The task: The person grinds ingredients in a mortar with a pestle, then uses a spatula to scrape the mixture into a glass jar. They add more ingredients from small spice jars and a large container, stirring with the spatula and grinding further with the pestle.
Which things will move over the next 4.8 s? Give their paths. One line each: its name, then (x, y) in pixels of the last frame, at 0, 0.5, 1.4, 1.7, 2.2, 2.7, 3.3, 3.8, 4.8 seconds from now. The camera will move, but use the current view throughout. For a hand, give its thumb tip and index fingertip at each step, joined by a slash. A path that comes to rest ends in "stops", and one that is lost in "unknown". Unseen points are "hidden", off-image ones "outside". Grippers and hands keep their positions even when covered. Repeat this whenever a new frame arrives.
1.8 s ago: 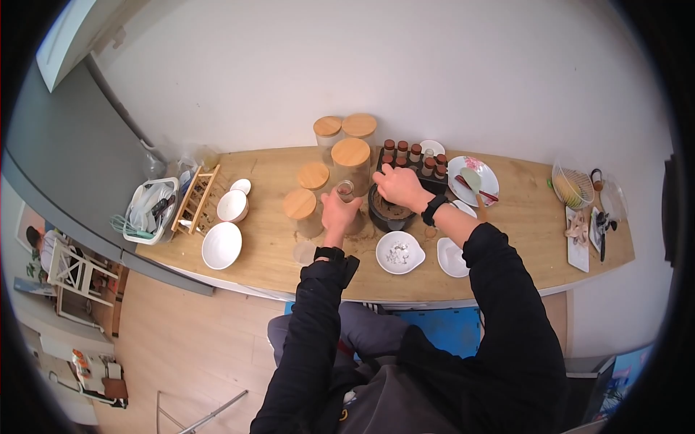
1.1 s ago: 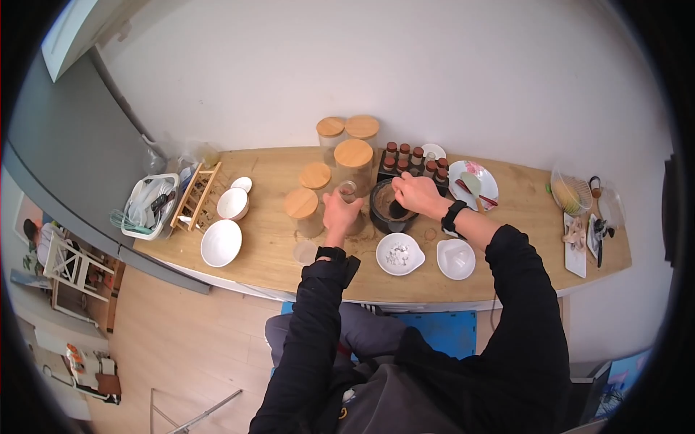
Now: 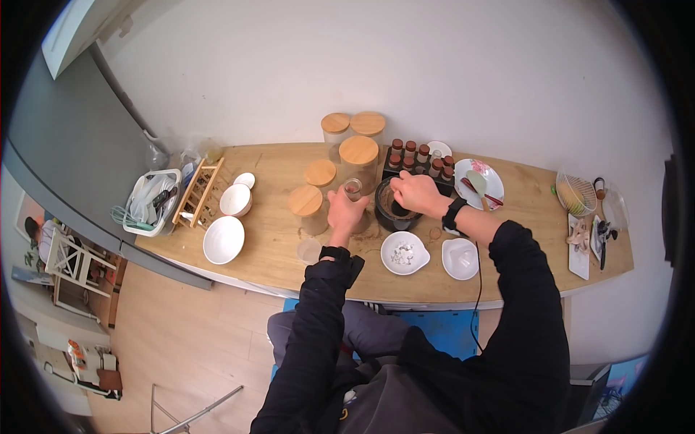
dark stone pestle: (401, 200) (407, 194) (394, 199) (396, 193) (400, 191) (404, 198) (401, 186) stops
right hand: (399, 189)/(401, 186) (402, 182)/(404, 178) (390, 197)/(392, 193) (395, 189)/(396, 185) (395, 178)/(396, 175) (399, 185)/(400, 184) (401, 171)/(401, 170) stops

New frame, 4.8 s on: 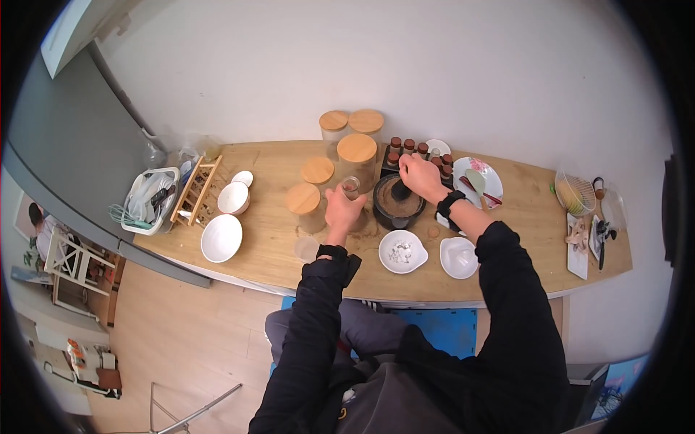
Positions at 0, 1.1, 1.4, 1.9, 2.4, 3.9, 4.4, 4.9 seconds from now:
right hand: (403, 169)/(404, 168) (404, 181)/(405, 178) (400, 183)/(399, 181) (401, 182)/(402, 181) (408, 178)/(408, 177) (396, 173)/(398, 170) (390, 178)/(391, 175) (394, 187)/(395, 185)

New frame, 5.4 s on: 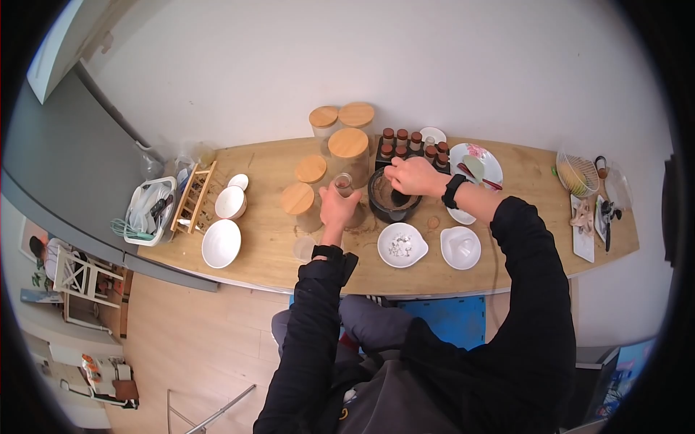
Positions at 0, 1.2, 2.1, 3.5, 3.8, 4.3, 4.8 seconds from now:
left hand: (359, 194)/(341, 182) (359, 194)/(341, 181) (383, 196)/(362, 175) (405, 168)/(393, 164) (401, 167)/(392, 162) (412, 176)/(406, 168) (406, 182)/(400, 173)
right hand: (395, 180)/(396, 177) (397, 185)/(398, 182) (389, 190)/(392, 167) (416, 182)/(414, 178) stops

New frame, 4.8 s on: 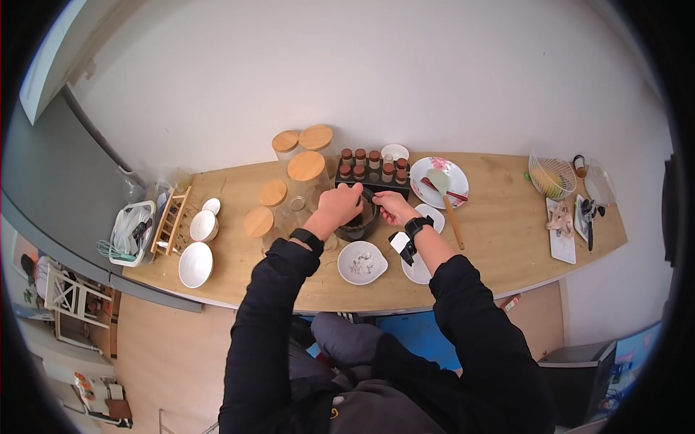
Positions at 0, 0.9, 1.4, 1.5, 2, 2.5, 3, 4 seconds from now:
dark stone pestle: (354, 208) (350, 198) (360, 198) (357, 206) (351, 199) (357, 192) (364, 200) (354, 207)
left hand: (360, 202)/(354, 193) (359, 189)/(350, 181) (370, 201)/(366, 192) (365, 205)/(362, 195) (357, 198)/(355, 190) (366, 190)/(362, 183) (376, 200)/(374, 195) (363, 200)/(360, 193)

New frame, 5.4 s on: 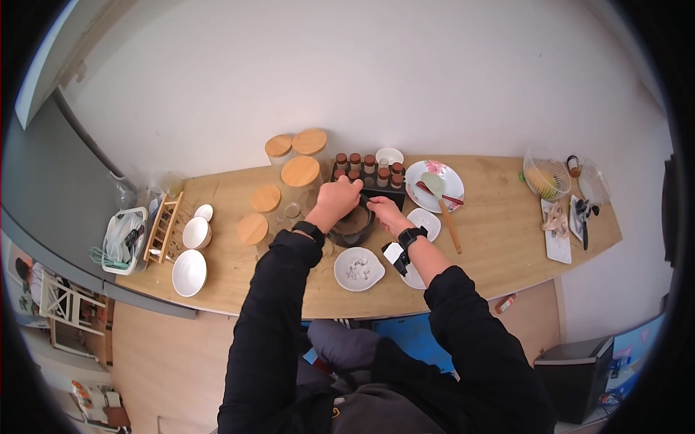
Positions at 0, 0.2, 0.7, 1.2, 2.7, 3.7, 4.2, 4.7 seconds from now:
left hand: (359, 196)/(355, 188) (362, 206)/(360, 198) (355, 203)/(350, 195) (357, 196)/(354, 192) (362, 213)/(357, 207) (364, 200)/(357, 193) (356, 199)/(349, 193) (349, 191)/(342, 188)

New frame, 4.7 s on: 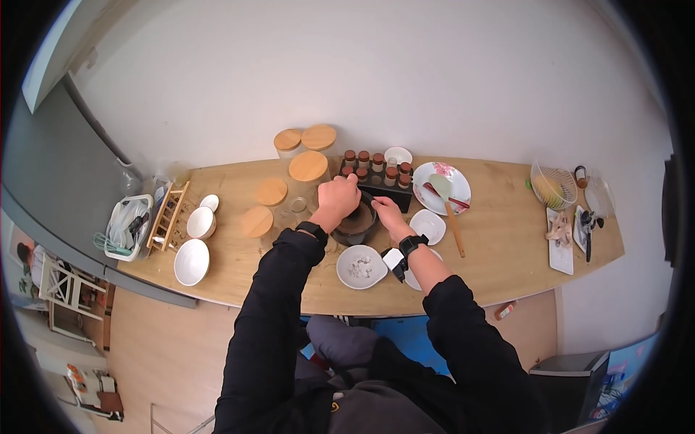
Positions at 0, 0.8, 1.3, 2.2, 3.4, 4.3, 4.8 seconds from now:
left hand: (356, 189)/(349, 185) (365, 201)/(359, 196) (363, 199)/(358, 193) (353, 192)/(348, 187) (363, 198)/(356, 190) (371, 201)/(366, 195) (366, 195)/(359, 190)

